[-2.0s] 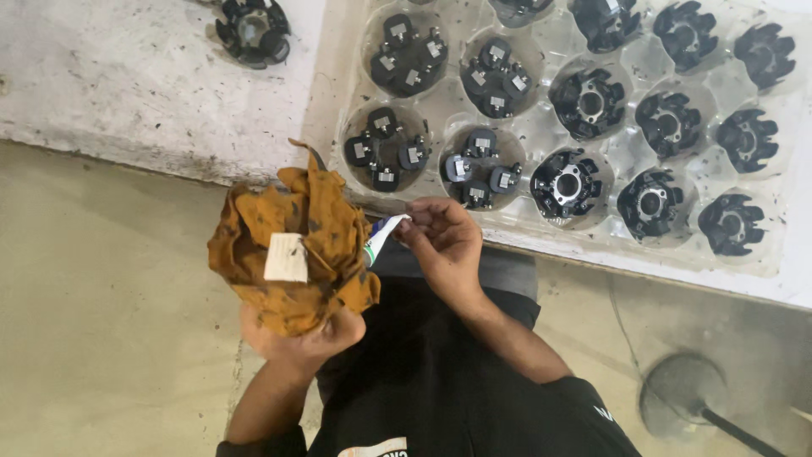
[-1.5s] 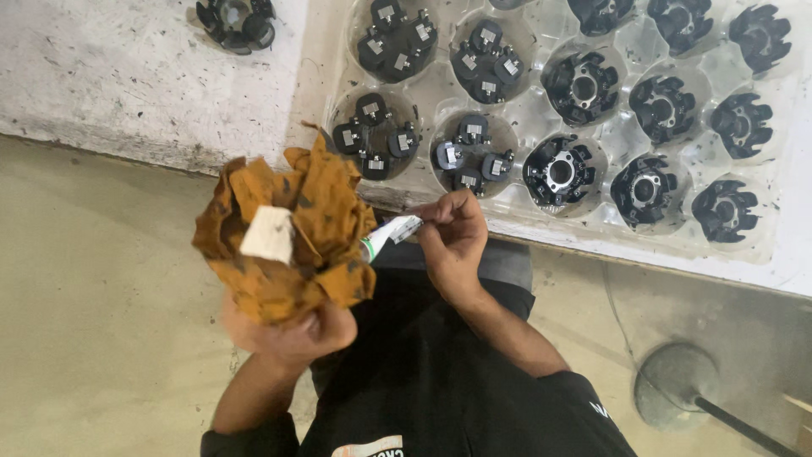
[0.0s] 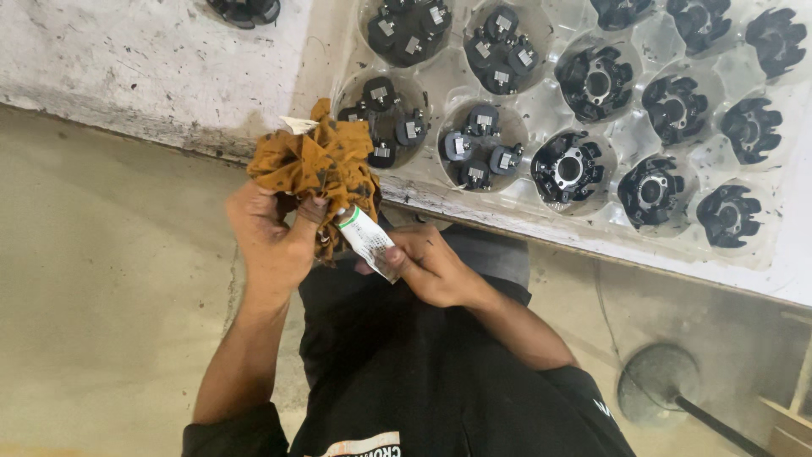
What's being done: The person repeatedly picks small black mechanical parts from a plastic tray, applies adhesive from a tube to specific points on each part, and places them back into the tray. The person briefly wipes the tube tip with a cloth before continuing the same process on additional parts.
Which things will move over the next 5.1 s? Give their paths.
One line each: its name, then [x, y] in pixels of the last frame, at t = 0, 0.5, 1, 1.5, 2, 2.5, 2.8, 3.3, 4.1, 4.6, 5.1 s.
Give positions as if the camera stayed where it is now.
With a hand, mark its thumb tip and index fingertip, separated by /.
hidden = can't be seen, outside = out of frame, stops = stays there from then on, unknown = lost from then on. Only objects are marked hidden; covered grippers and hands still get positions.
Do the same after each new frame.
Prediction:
orange-brown cloth rag: [315, 171] [317, 170] [325, 176] [327, 179] [328, 182] [319, 178] [319, 184] [327, 178] [342, 171] [350, 174] [357, 179]
white and blue adhesive tube: [368, 241] [371, 235] [371, 237] [377, 240] [374, 238] [373, 243] [374, 248] [372, 258] [385, 253] [392, 257] [399, 256]
left hand: [322, 189]/[316, 170] [327, 194]/[320, 180] [333, 200]/[325, 190] [335, 201]/[328, 189] [335, 206]/[329, 194] [322, 209]/[317, 193] [324, 213]/[319, 195] [324, 208]/[321, 186] [338, 198]/[336, 179] [347, 203]/[343, 177] [368, 215]/[362, 202]
right hand: [385, 255]/[373, 262] [380, 258]/[371, 255] [372, 259]/[368, 263] [388, 239]/[368, 250] [374, 256]/[367, 257] [384, 271]/[378, 268] [385, 269]/[375, 270] [406, 279]/[396, 293] [413, 283]/[399, 261] [413, 292]/[426, 273] [407, 276]/[393, 282]

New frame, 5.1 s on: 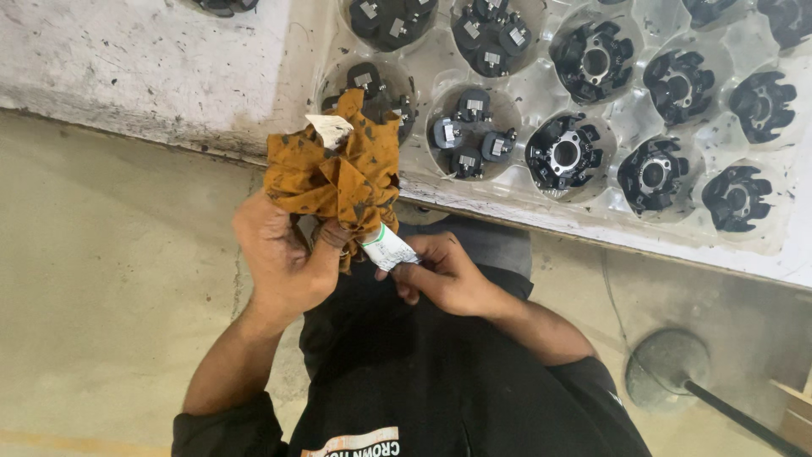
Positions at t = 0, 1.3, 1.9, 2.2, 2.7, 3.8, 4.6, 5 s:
orange-brown cloth rag: [335, 171] [361, 165] [371, 171] [375, 168] [384, 170] [316, 228] [259, 203] [229, 188]
white and blue adhesive tube: [388, 249] [403, 252] [403, 265] [417, 248] [415, 267] [400, 246] [340, 232] [372, 208]
left hand: [348, 209]/[341, 195] [361, 195]/[359, 177] [361, 203]/[363, 181] [383, 212]/[374, 194] [382, 212]/[380, 184] [368, 274]/[364, 252] [264, 223]/[255, 206] [223, 214]/[198, 198]
right hand: [396, 269]/[383, 276] [415, 288]/[428, 255] [413, 310]/[421, 297] [422, 275]/[430, 271] [419, 300]/[438, 290] [412, 260]/[406, 230] [359, 233]/[361, 223] [380, 214]/[384, 188]

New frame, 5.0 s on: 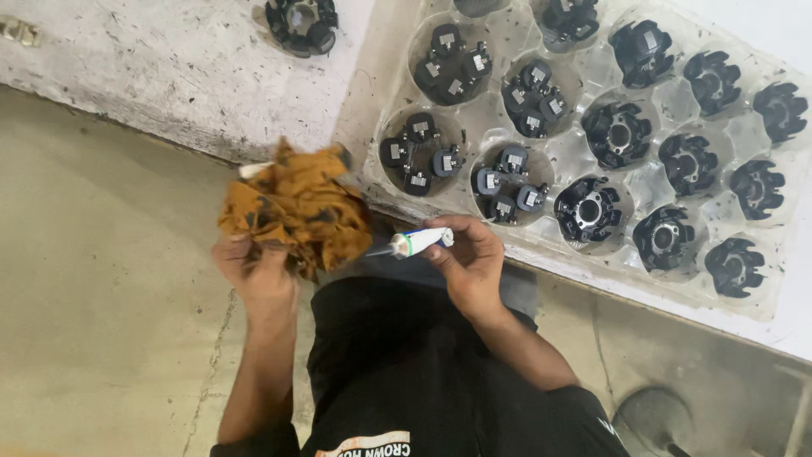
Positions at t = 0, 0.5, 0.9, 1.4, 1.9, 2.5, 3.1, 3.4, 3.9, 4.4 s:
orange-brown cloth rag: [297, 209] outside [223, 17] stops
white and blue adhesive tube: [419, 241] [500, 247] [608, 264] [632, 267] [578, 272] [569, 267] [572, 273] [569, 274] [583, 267] [581, 271]
small black labelled part: hidden hidden hidden [581, 8] [508, 218] [515, 226] [518, 232] [510, 232] [518, 242] [523, 252]
left hand: [283, 232]/[265, 215] [213, 57]/[201, 6] [571, 30]/outside [579, 26]/outside [518, 234]/[515, 197] [512, 238]/[525, 201] [515, 245]/[531, 205] [511, 248]/[520, 205] [520, 260]/[522, 219] [519, 266]/[528, 233]
right hand: [425, 247]/[432, 225] [517, 260]/[506, 231] [621, 283]/[618, 255] [638, 283]/[653, 265] [577, 284]/[606, 273] [567, 274]/[599, 269] [575, 273]/[604, 279] [572, 276]/[600, 281] [584, 274]/[612, 269] [580, 276]/[611, 279]

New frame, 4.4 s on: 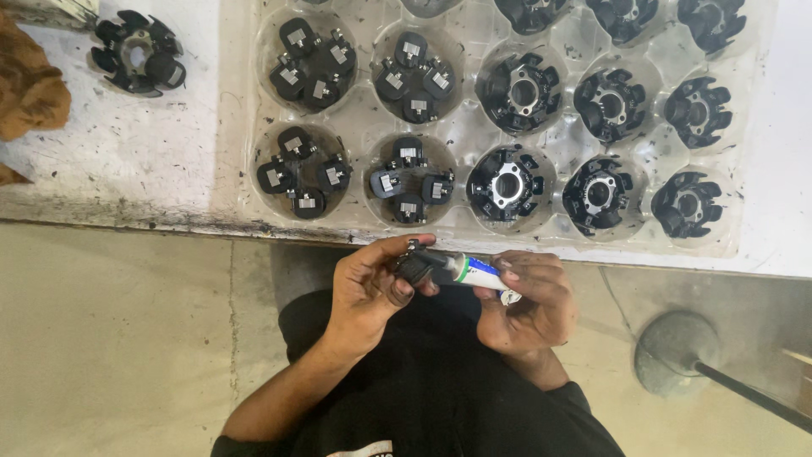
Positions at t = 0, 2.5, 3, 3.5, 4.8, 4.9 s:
white and blue adhesive tube: [481, 272] [570, 238] [506, 250] [477, 278] stops
small black labelled part: hidden hidden [346, 186] [382, 252] [392, 251] [393, 249]
right hand: [482, 277]/[512, 276] [571, 252]/[598, 239] [501, 266]/[538, 256] [474, 292]/[508, 300] stops

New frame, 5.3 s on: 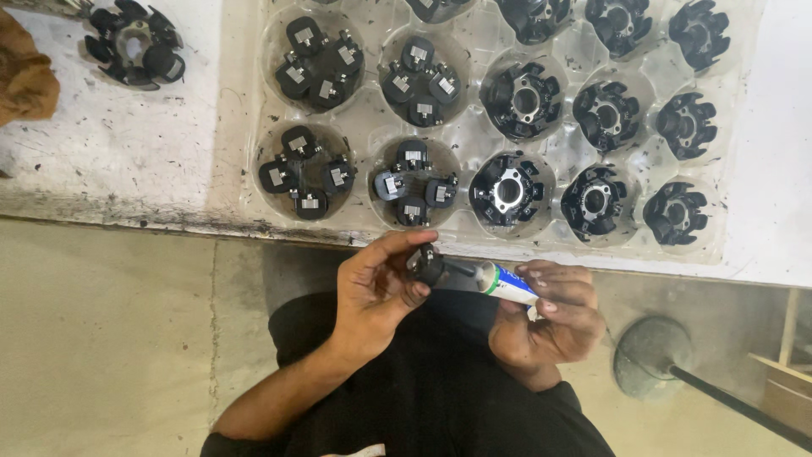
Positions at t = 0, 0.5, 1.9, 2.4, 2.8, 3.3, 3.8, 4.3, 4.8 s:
white and blue adhesive tube: [510, 284] [496, 284] [560, 261] [570, 255] [564, 266] [532, 259] [499, 286] [492, 287] [492, 292]
small black labelled part: outside outside outside outside [448, 52] [421, 189] [415, 247] [423, 252] [416, 251]
right hand: [507, 291]/[547, 303] [493, 289]/[532, 298] [564, 277]/[597, 280] [572, 269]/[601, 272] [558, 276]/[594, 276] [526, 272]/[566, 273] [494, 290]/[539, 311] [492, 289]/[529, 313] [490, 294]/[525, 316]

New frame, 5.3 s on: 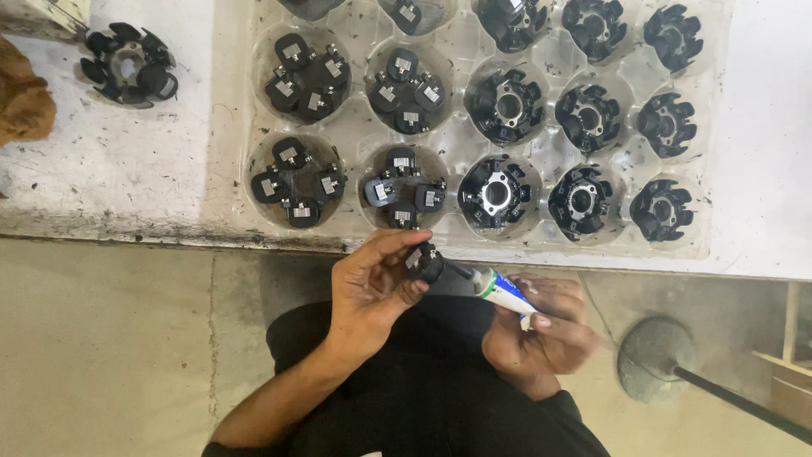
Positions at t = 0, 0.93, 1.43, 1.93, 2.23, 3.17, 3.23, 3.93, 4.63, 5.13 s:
white and blue adhesive tube: [506, 293] [488, 281] [552, 280] [552, 270] [548, 266] [487, 260] [438, 252] [531, 274] [508, 294] [519, 297]
small black labelled part: [424, 261] [422, 260] [422, 64] outside [439, 4] hidden hidden [461, 3] stops
small black labelled part: [513, 5] [513, 5] [513, 5] [513, 5] [513, 5] [473, 3] [416, 7] [422, 243] [425, 255] [431, 261]
left hand: [427, 284]/[422, 234] [407, 278]/[424, 242] [416, 97]/[417, 48] [423, 19]/outside [427, 21]/outside [469, 16]/outside [444, 15]/outside [445, 262]/[434, 208] [430, 272]/[418, 232] [435, 274]/[429, 232]
right hand: [503, 295]/[544, 315] [484, 286]/[525, 302] [549, 289]/[589, 305] [553, 281]/[591, 294] [548, 275]/[587, 290] [489, 275]/[518, 284] [463, 268]/[491, 276] [528, 286]/[567, 292] [510, 303]/[548, 310] [511, 305]/[554, 319]

